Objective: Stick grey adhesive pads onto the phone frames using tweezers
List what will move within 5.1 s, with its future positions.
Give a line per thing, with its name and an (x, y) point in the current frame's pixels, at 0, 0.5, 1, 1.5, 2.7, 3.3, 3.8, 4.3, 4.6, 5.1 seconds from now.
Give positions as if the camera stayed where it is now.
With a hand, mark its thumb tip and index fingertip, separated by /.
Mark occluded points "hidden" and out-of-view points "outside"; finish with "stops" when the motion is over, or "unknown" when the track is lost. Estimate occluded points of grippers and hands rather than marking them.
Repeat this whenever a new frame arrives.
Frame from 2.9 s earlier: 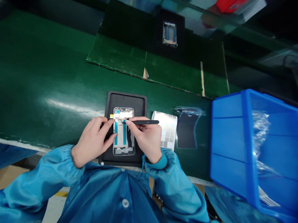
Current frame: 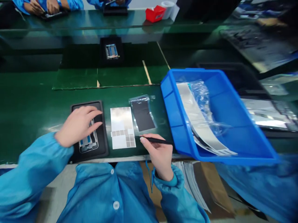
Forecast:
black tweezers: (155, 140) (167, 115) (165, 108) (165, 108) (117, 116) (94, 114) (94, 115) (94, 115) (94, 115) (113, 133)
left hand: (101, 123)/(102, 114) (143, 103)/(144, 99) (146, 103)/(147, 104) (145, 104)/(147, 104) (92, 107)/(95, 103) (78, 126)/(82, 121) (78, 127)/(82, 122) (78, 127)/(83, 121) (80, 128)/(85, 122) (75, 128)/(71, 128)
right hand: (141, 137)/(142, 135) (157, 110)/(158, 108) (155, 106)/(158, 103) (155, 105)/(158, 103) (106, 117)/(109, 118) (84, 117)/(87, 117) (84, 117)/(87, 118) (84, 118)/(88, 118) (85, 118)/(88, 118) (103, 132)/(105, 131)

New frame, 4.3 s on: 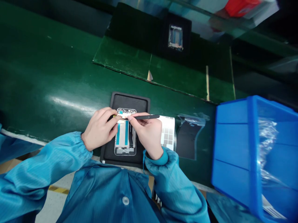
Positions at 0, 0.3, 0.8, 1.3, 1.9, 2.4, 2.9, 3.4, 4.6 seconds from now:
black tweezers: (143, 117) (143, 117) (171, 155) (189, 165) (204, 171) (206, 172) (200, 167) (202, 171) (210, 172)
black tray with phone frame: (126, 129) (126, 129) (126, 131) (66, 98) (43, 86) stops
black tray with phone frame: hidden hidden hidden hidden outside outside (151, 67) (146, 71) (122, 141)
black tray with phone frame: (176, 37) (176, 37) (176, 37) (176, 37) (176, 37) (169, 53) (134, 85) (135, 87) (118, 139)
left hand: (116, 123)/(122, 118) (117, 126)/(124, 119) (111, 123)/(104, 120) (50, 88)/(46, 94) (168, 55)/(164, 47) (159, 60)/(157, 55) (117, 73)/(106, 78) (120, 66)/(118, 67) (178, 115)/(186, 104)
right hand: (128, 115)/(130, 116) (130, 116)/(131, 116) (154, 146)/(156, 145) (175, 156)/(175, 154) (195, 162)/(190, 159) (195, 162)/(191, 158) (192, 160)/(187, 156) (193, 161)/(189, 156) (198, 163)/(196, 159)

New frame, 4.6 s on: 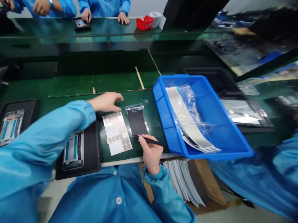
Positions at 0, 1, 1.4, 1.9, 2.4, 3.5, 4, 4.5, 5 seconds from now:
black tweezers: (149, 140) (153, 116) (152, 116) (151, 116) (145, 115) (87, 127) stops
left hand: (117, 110)/(121, 101) (134, 112)/(133, 112) (133, 112)/(134, 112) (133, 112)/(133, 112) (118, 110)/(116, 102) (69, 143)/(71, 132) (71, 143)/(72, 133) (71, 142)/(73, 133) (75, 144)/(77, 135)
right hand: (140, 137)/(141, 135) (141, 114)/(143, 111) (141, 115)/(142, 112) (139, 114)/(141, 112) (132, 113)/(134, 111) (77, 130)/(81, 130) (77, 131)/(81, 130) (78, 131)/(82, 130) (79, 129)/(82, 128)

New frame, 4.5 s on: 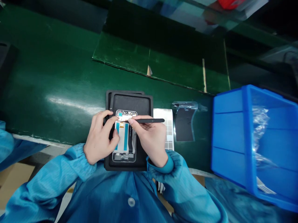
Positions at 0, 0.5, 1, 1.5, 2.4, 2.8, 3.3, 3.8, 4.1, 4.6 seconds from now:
black tweezers: (146, 121) (152, 121) (183, 146) (178, 145) (186, 146) stops
left hand: (115, 129)/(118, 118) (120, 133)/(122, 122) (159, 141)/(158, 134) (155, 136)/(151, 138) (161, 149)/(158, 143) stops
right hand: (129, 119)/(132, 119) (136, 119)/(138, 117) (168, 143)/(171, 141) (164, 143)/(163, 140) (173, 142)/(172, 140) stops

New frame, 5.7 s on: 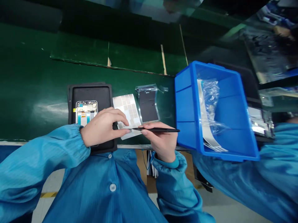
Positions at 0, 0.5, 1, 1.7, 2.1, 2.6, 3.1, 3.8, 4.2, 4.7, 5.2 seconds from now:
black tweezers: (156, 129) (136, 132) (114, 118) (101, 109) stops
small grey adhesive pad: (130, 130) (112, 134) (92, 121) (82, 114) stops
left hand: (128, 129)/(128, 126) (111, 128)/(111, 131) (87, 144)/(86, 140) (73, 122)/(75, 115) (74, 121)/(75, 114) (75, 121)/(75, 114) (75, 121)/(76, 114) (77, 122)/(78, 114) stops
right hand: (140, 129)/(143, 126) (120, 132)/(124, 129) (101, 118)/(105, 116) (87, 111)/(91, 111) stops

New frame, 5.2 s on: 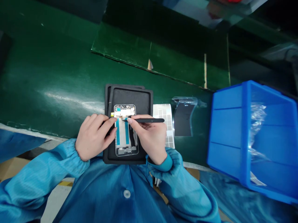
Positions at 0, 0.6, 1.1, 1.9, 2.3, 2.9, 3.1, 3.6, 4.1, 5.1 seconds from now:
black tweezers: (145, 120) (144, 120) (157, 137) (172, 143) (165, 143) (184, 151) (188, 150) (198, 150) (181, 140) (201, 144)
black tray with phone frame: (128, 125) (128, 125) (128, 125) (128, 128) (123, 122) (56, 81) (61, 85) stops
left hand: (115, 127)/(116, 120) (117, 130)/(120, 120) (118, 129)/(122, 119) (110, 132)/(105, 117) (106, 128)/(101, 112) (45, 76)/(33, 71) (84, 93)/(81, 80) (154, 134)/(160, 124) (154, 133)/(162, 125) (164, 134)/(167, 132)
right hand: (129, 118)/(131, 118) (128, 119)/(130, 119) (139, 132)/(141, 129) (157, 137)/(159, 134) (152, 137)/(151, 133) (172, 145)/(172, 141) (176, 146)/(176, 140) (180, 145)/(180, 142) (172, 138)/(170, 135) (189, 139)/(190, 137)

